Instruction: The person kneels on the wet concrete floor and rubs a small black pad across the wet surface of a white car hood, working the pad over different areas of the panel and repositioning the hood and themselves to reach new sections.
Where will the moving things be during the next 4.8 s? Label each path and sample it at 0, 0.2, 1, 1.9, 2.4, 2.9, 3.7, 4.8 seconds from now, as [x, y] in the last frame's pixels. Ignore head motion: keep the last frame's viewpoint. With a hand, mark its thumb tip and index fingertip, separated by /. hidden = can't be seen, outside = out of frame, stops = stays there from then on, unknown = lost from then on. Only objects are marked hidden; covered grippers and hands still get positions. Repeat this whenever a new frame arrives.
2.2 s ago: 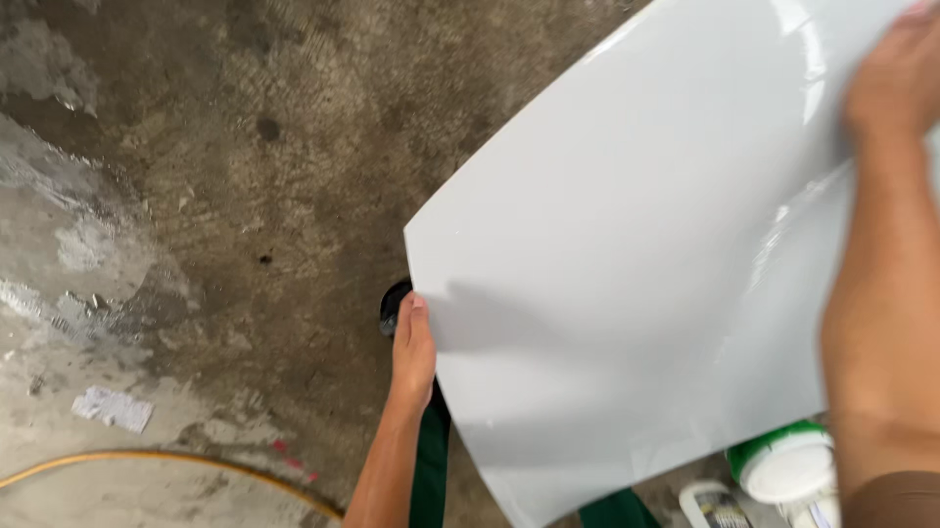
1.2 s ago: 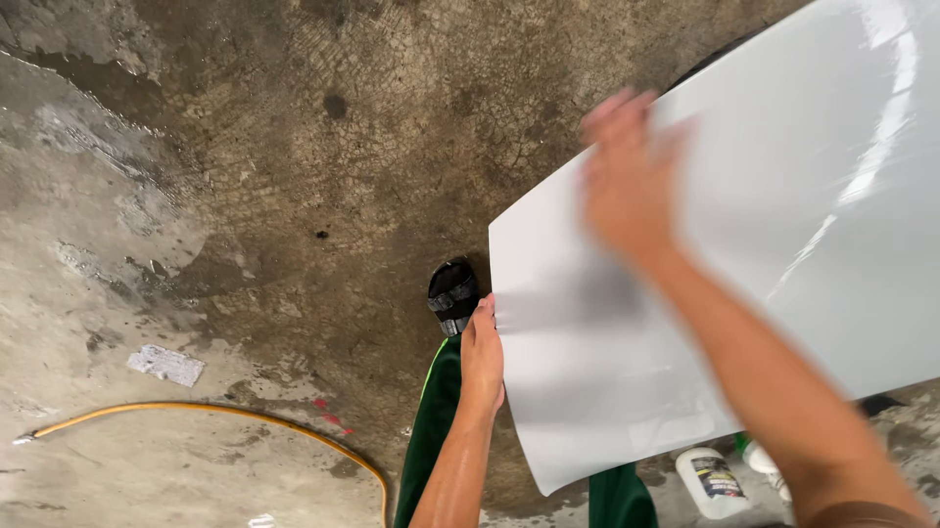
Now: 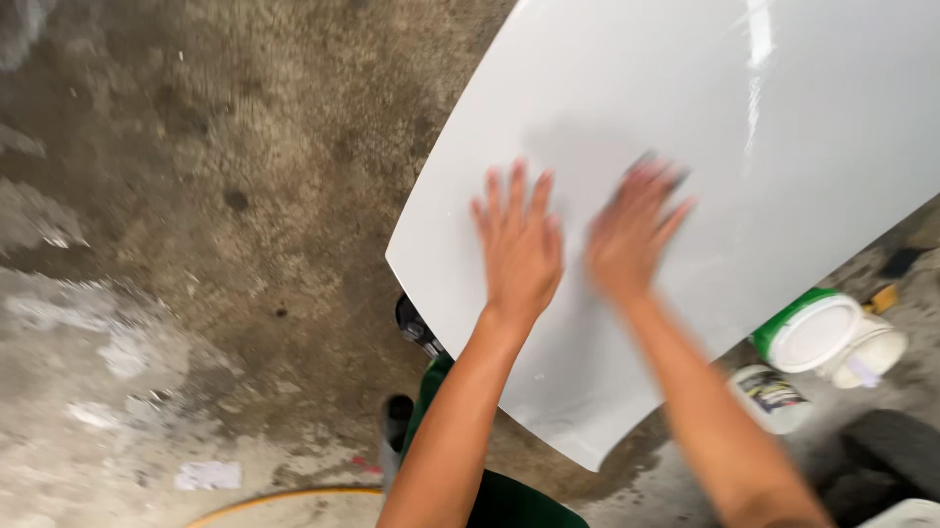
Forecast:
small black sanding pad: [651, 185] [661, 193] [689, 216] [506, 436] [687, 224] [657, 259] [610, 313] [454, 316]
left hand: [553, 217]/[546, 169] [605, 152]/[613, 96] [578, 174]/[589, 107] [728, 111]/[756, 97] [707, 94]/[738, 105] [753, 64]/[774, 92] [749, 74]/[770, 104] [764, 63]/[778, 85]
right hand: [604, 195]/[645, 145] [745, 56]/[760, 43] [632, 210]/[664, 220] [498, 442]/[530, 432] [672, 199]/[684, 231] unknown

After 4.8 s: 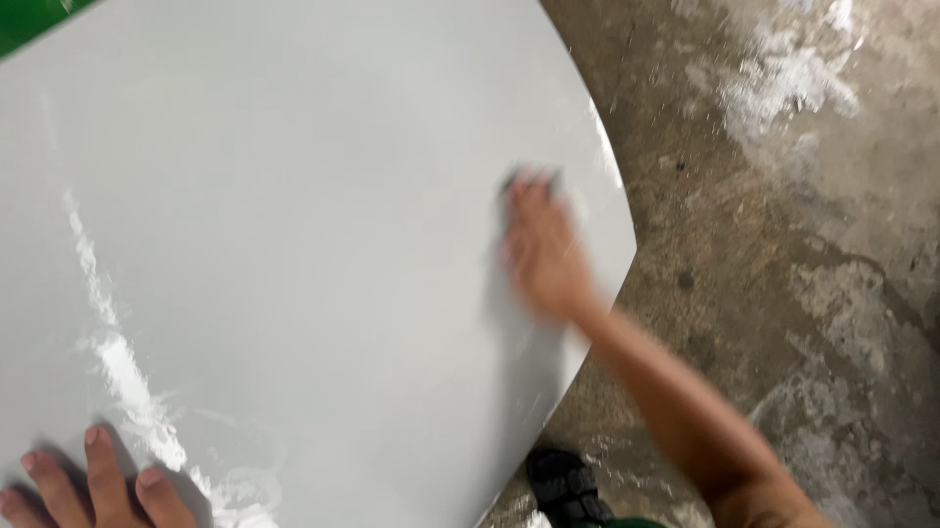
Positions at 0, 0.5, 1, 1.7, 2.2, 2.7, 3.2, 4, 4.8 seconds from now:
small black sanding pad: [532, 197] [574, 210] [614, 192] [580, 307] [560, 337] [554, 305] [504, 183] [325, 222] [124, 518]
left hand: [155, 469]/[139, 460] [154, 473]/[123, 453] [149, 476]/[98, 434] [159, 461]/[142, 448] [154, 469]/[98, 430] [180, 461]/[127, 410] [177, 455]/[127, 409] [184, 409]/[125, 377] outside
right hand: [519, 241]/[525, 196] [544, 241]/[569, 197] [581, 217]/[614, 180] [560, 302]/[601, 262] [544, 355]/[575, 308] [561, 327]/[560, 284] [512, 227]/[506, 178] [352, 254]/[320, 205] [251, 501]/[174, 503]

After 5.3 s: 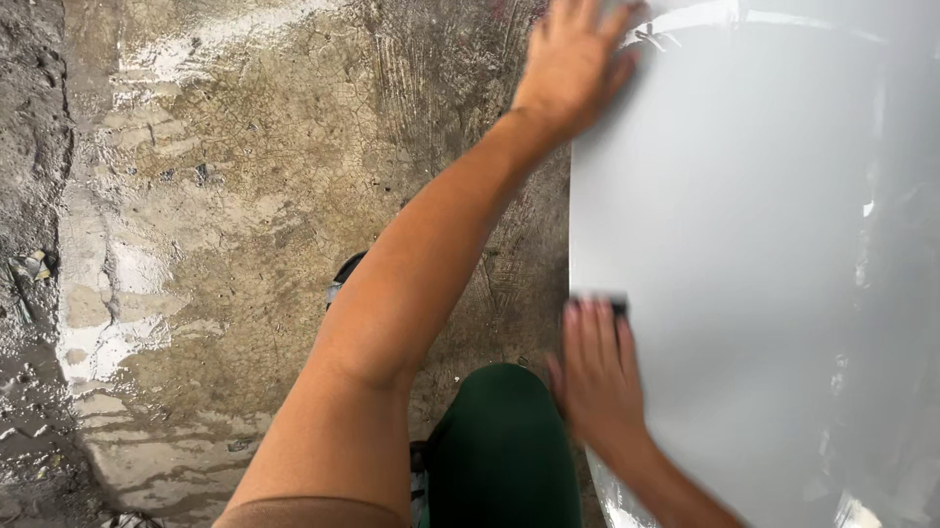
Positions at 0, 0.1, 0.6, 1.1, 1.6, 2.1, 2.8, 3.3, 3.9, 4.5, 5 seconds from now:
small black sanding pad: [596, 321] [575, 215] [626, 218] [656, 418] [623, 39] [636, 211] [702, 382] [725, 148] outside outside outside
left hand: [641, 59]/[639, 1] [597, 15]/outside [556, 8]/[568, 45] [592, 4]/[628, 41] outside [617, 4]/outside [648, 104]/[644, 34] [623, 90]/[609, 17] [599, 28]/[600, 14] [611, 35]/[611, 18] [615, 49]/[613, 32]
right hand: [556, 361]/[586, 317] [538, 281]/[567, 231] [569, 260]/[610, 200] [608, 413]/[658, 380] [570, 115]/[607, 38] [585, 267]/[623, 214] [631, 384]/[705, 353] [642, 167]/[708, 96] [608, 1]/outside outside outside

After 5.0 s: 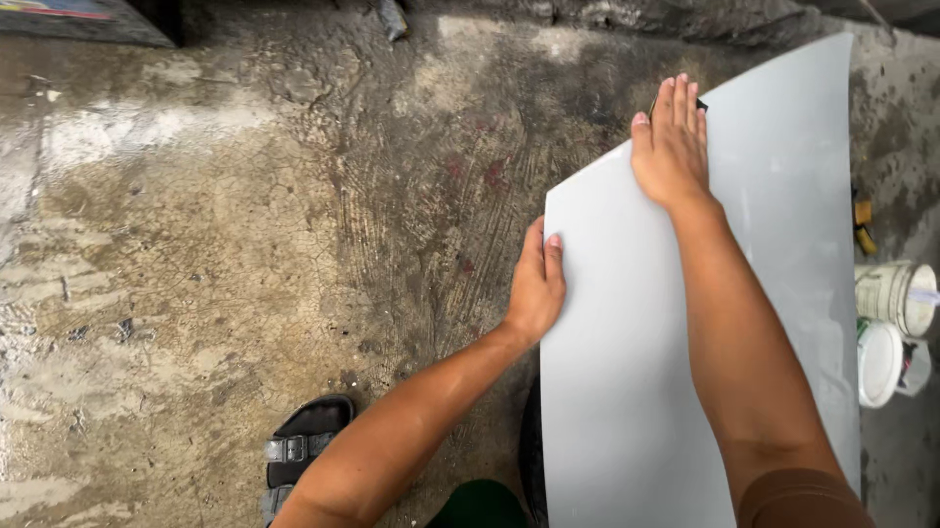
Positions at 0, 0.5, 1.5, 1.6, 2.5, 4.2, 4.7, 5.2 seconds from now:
small black sanding pad: [681, 114] [711, 115] [664, 330] [664, 317] [603, 439] [533, 493] [551, 524] [549, 479]
left hand: [557, 234]/[552, 211] [558, 240]/[557, 218] [558, 238]/[552, 208] [549, 247]/[537, 209] [566, 345]/[576, 264] unknown
right hand: [634, 125]/[669, 78] [663, 116]/[703, 88] [617, 321]/[658, 267] [604, 324]/[645, 268] [550, 481]/[593, 449] outside/[520, 507] outside [510, 523]/[543, 482]

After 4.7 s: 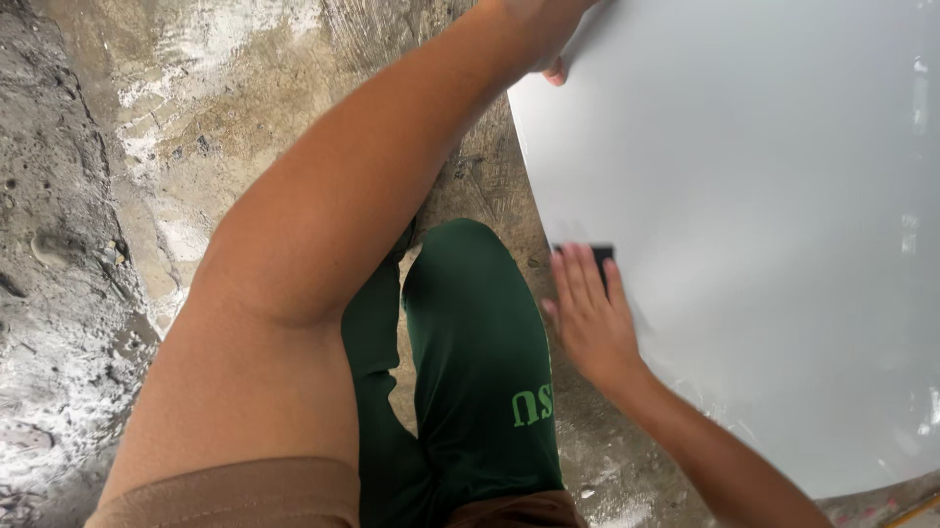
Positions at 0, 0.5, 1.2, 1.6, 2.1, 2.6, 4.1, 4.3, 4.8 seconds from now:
small black sanding pad: [587, 270] [580, 227] outside [715, 331] outside [815, 222] [639, 148] [612, 285] [654, 389]
left hand: [549, 57]/outside [578, 56]/outside outside outside outside [572, 102]/outside [516, 119]/outside [510, 94]/outside [511, 58]/outside
right hand: [561, 316]/[575, 275] [545, 273]/[571, 230] outside [673, 320]/[738, 301] outside [746, 186]/[812, 174] [615, 121]/[668, 146] [580, 257]/[631, 268] [637, 350]/[665, 391]

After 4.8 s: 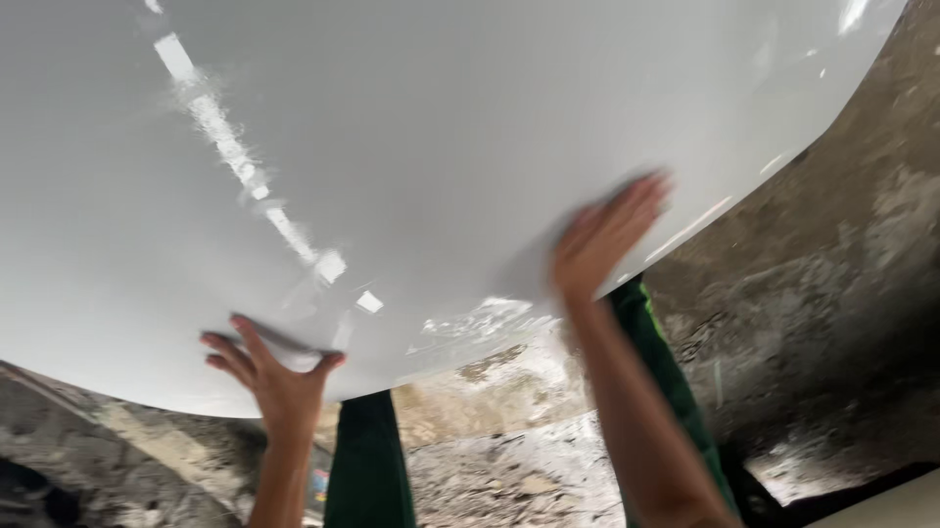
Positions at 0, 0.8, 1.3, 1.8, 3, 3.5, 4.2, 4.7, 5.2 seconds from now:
small black sanding pad: [634, 201] [490, 278] [230, 263] [195, 173] outside outside [662, 134] [504, 218] [467, 298]
left hand: [348, 360]/[227, 318] [242, 385]/[199, 398] [211, 387]/[231, 368] [219, 382]/[263, 360] [249, 311]/[215, 317] [374, 206]/[331, 166] [391, 196]/[348, 158] [241, 208]/[198, 163] [276, 201]/[229, 153]
right hand: [589, 212]/[641, 186] [447, 290]/[496, 259] [255, 315]/[220, 269] [190, 207]/[177, 145] [627, 20]/outside [696, 20]/outside [597, 171]/[635, 133] [456, 246]/[486, 212] [446, 297]/[478, 270]

